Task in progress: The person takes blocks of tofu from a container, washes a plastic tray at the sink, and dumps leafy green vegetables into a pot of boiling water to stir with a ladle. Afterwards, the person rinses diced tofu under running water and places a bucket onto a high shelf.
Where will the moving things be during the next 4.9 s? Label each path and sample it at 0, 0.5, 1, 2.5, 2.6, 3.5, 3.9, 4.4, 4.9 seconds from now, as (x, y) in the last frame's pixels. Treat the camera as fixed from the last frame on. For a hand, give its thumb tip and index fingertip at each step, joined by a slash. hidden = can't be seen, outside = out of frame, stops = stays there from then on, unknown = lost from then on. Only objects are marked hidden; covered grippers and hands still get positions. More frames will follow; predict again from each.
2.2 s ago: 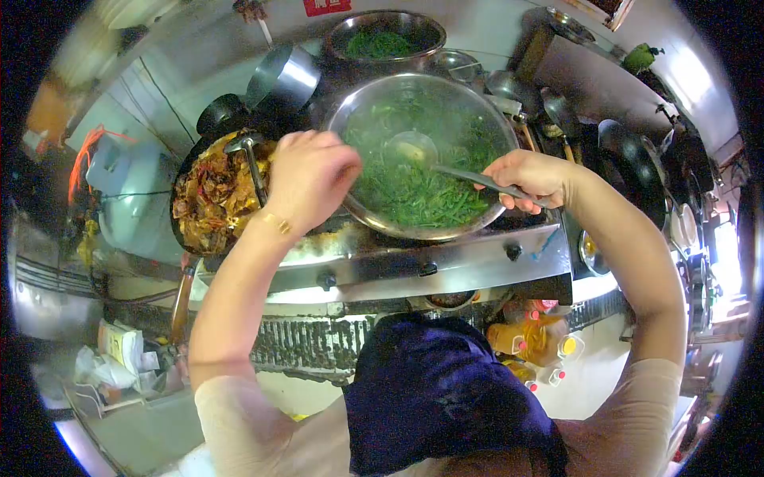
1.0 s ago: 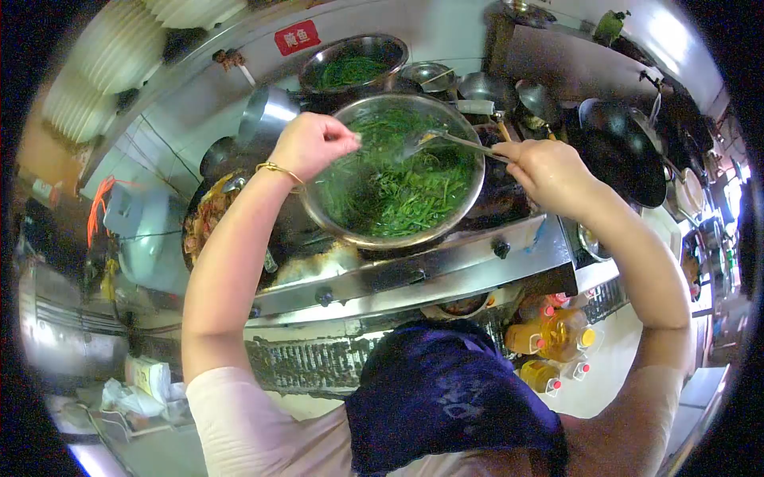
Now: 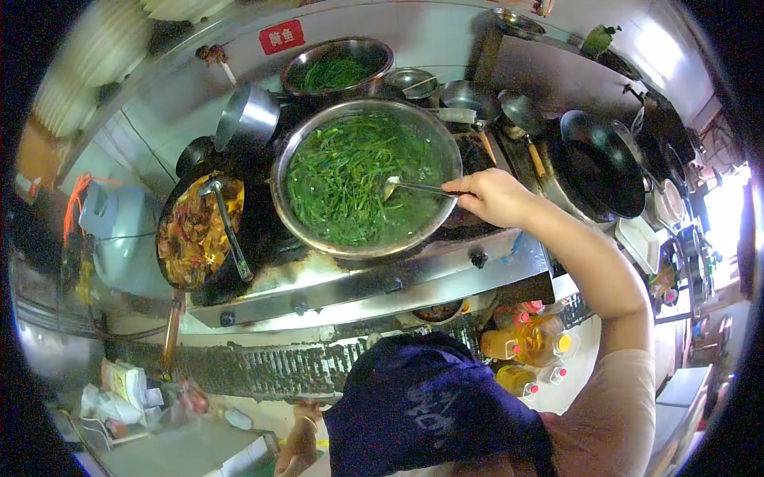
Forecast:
long-handled steel ladle: (415, 187) (396, 118) (402, 175) (426, 185) (428, 186) (542, 184) (576, 208) (569, 230) (564, 198)
left hand: (306, 392)/(313, 396) (309, 392)/(310, 394) (315, 385)/(313, 382) (307, 356)/(308, 359) (305, 356)/(306, 359) (316, 356)/(314, 358) (328, 385)/(328, 386) (333, 406)/(333, 406) (331, 402)/(332, 401)
right hand: (462, 200)/(449, 187) (453, 160)/(439, 137) (461, 195)/(445, 182) (448, 216)/(434, 212) (450, 215)/(437, 213) (567, 221)/(553, 213) (570, 239)/(568, 230) (561, 244)/(563, 229) (556, 227)/(561, 216)

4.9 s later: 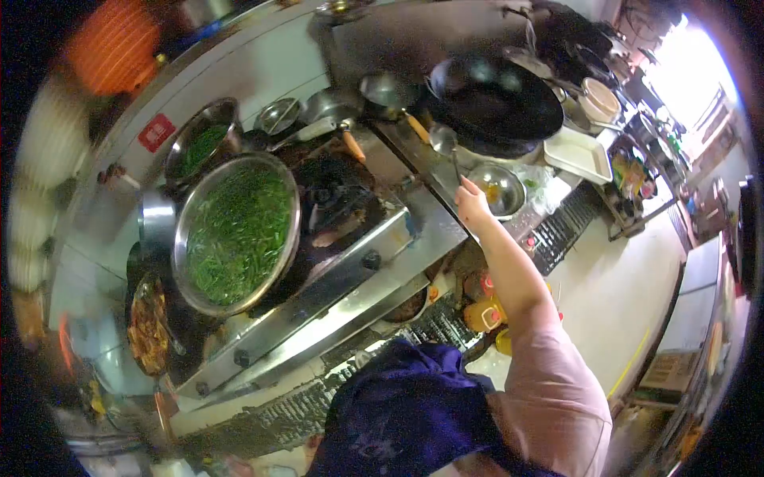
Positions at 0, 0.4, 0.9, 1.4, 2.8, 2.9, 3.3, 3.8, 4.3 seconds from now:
long-handled steel ladle: (452, 155) (279, 142) (205, 210) (223, 247) (213, 195) (225, 194) (229, 207) (239, 227) (232, 206)
left hand: (323, 431)/(325, 430) (287, 398)/(286, 395) (237, 363)/(235, 359) (250, 360)/(247, 353) (264, 366)/(265, 361) (260, 367)/(259, 362) (247, 365)/(248, 360) (243, 353)/(246, 350) (248, 355)/(249, 352)
right hand: (456, 189)/(459, 174) (329, 182)/(318, 163) (224, 214)/(220, 207) (269, 236)/(238, 234) (253, 206)/(249, 198) (259, 199)/(253, 193) (250, 209)/(252, 210) (266, 225)/(268, 228) (272, 213)/(268, 202)

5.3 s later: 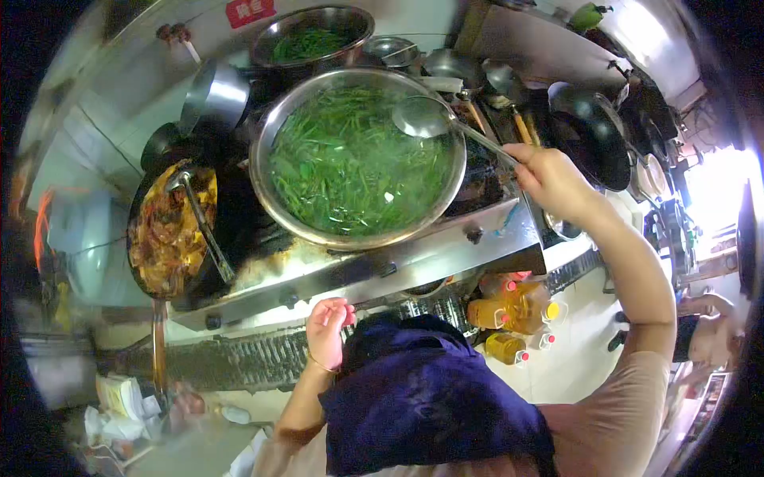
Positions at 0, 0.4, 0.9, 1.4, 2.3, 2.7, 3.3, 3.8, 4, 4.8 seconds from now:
long-handled steel ladle: (461, 128) (427, 179) (448, 156) (554, 155) (467, 133) (440, 149) (456, 123) (562, 154) (561, 177) (319, 165)
left hand: (342, 308)/(344, 303) (338, 314)/(340, 309) (334, 312)/(335, 306) (340, 328)/(340, 323) (324, 370)/(326, 369) (315, 355)/(315, 357) (314, 349)/(316, 350) (311, 369)/(322, 372) (314, 368)/(323, 372) (311, 358)/(310, 357)
right hand: (520, 164)/(505, 146) (495, 201)/(476, 194) (514, 181)/(494, 178) (571, 177)/(565, 175) (534, 166)/(514, 158) (500, 168)/(486, 169) (521, 159)/(498, 152) (570, 184)/(567, 175) (571, 202)/(571, 195) (378, 172)/(363, 166)

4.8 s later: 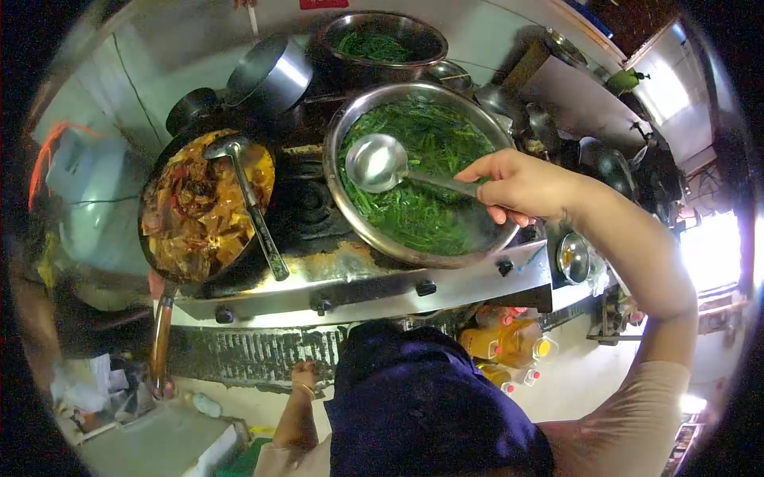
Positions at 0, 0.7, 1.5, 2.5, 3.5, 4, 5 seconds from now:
long-handled steel ladle: (418, 176) (408, 194) (555, 175) (575, 268) stops
left hand: (310, 364)/(310, 363) (282, 344)/(288, 347) (306, 342)/(307, 345) (356, 368)/(355, 367) (439, 425)/(437, 423) (539, 434)/(538, 429) (614, 341)/(612, 339)
right hand: (486, 200)/(462, 189) (471, 217)/(445, 214) (601, 217)/(584, 203) (585, 285)/(574, 286) outside outside (617, 387)/(616, 389)

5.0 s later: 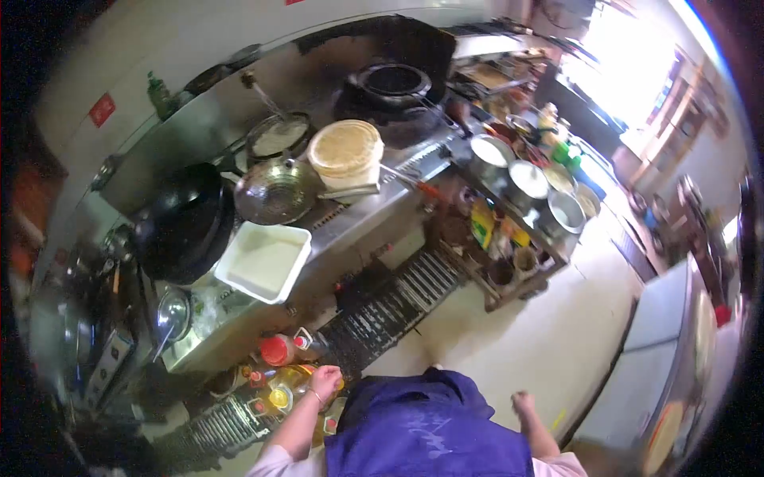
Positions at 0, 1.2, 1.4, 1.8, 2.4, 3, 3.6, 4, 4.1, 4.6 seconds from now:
diced white tofu: (279, 136) (288, 124) (277, 101) (288, 67) (288, 67) (281, 83) (270, 98) (271, 105) stops
left hand: (339, 370)/(338, 367) (267, 129)/(270, 128) (287, 106)/(292, 104) (265, 121)/(267, 122) (296, 108)/(297, 107) (288, 137)/(281, 131) (288, 148)/(273, 137) (291, 151)/(279, 143) (290, 154)/(279, 148) (269, 137)/(263, 133)
right hand: (512, 396)/(513, 396) (317, 89)/(317, 92) (311, 99)/(308, 102) (321, 98)/(311, 107) (309, 101)/(304, 106) (291, 124)/(291, 118) (284, 141)/(278, 132) (286, 141)/(283, 133) (287, 140)/(283, 132) (279, 149)/(271, 143)

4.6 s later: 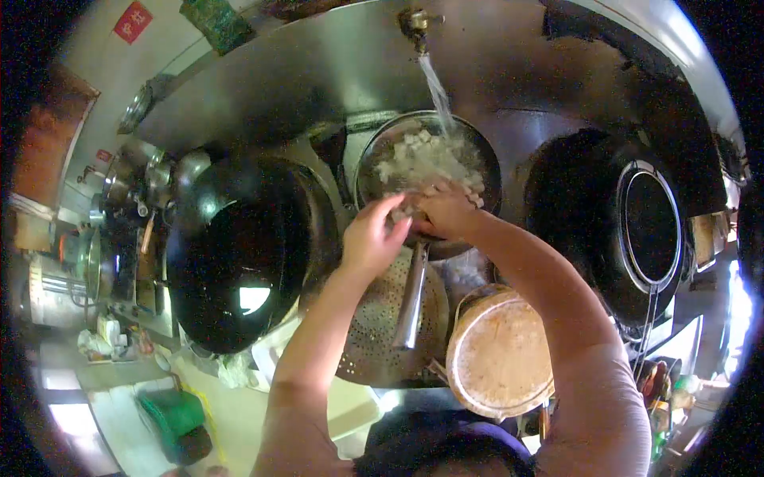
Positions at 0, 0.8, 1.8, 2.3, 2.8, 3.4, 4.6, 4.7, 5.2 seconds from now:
cream plastic bucket with lid: (503, 354) (503, 354) (512, 358) (543, 463) outside hidden hidden hidden hidden
diced white tofu: (427, 171) (400, 206) (510, 246) hidden hidden hidden hidden hidden hidden
left hand: (406, 225)/(399, 202) (345, 416)/(343, 402) (449, 367)/(467, 345) (498, 405)/(516, 411) outside unknown
right hand: (420, 221)/(411, 193) (445, 202)/(446, 184) (557, 380)/(552, 372) outside outside unknown

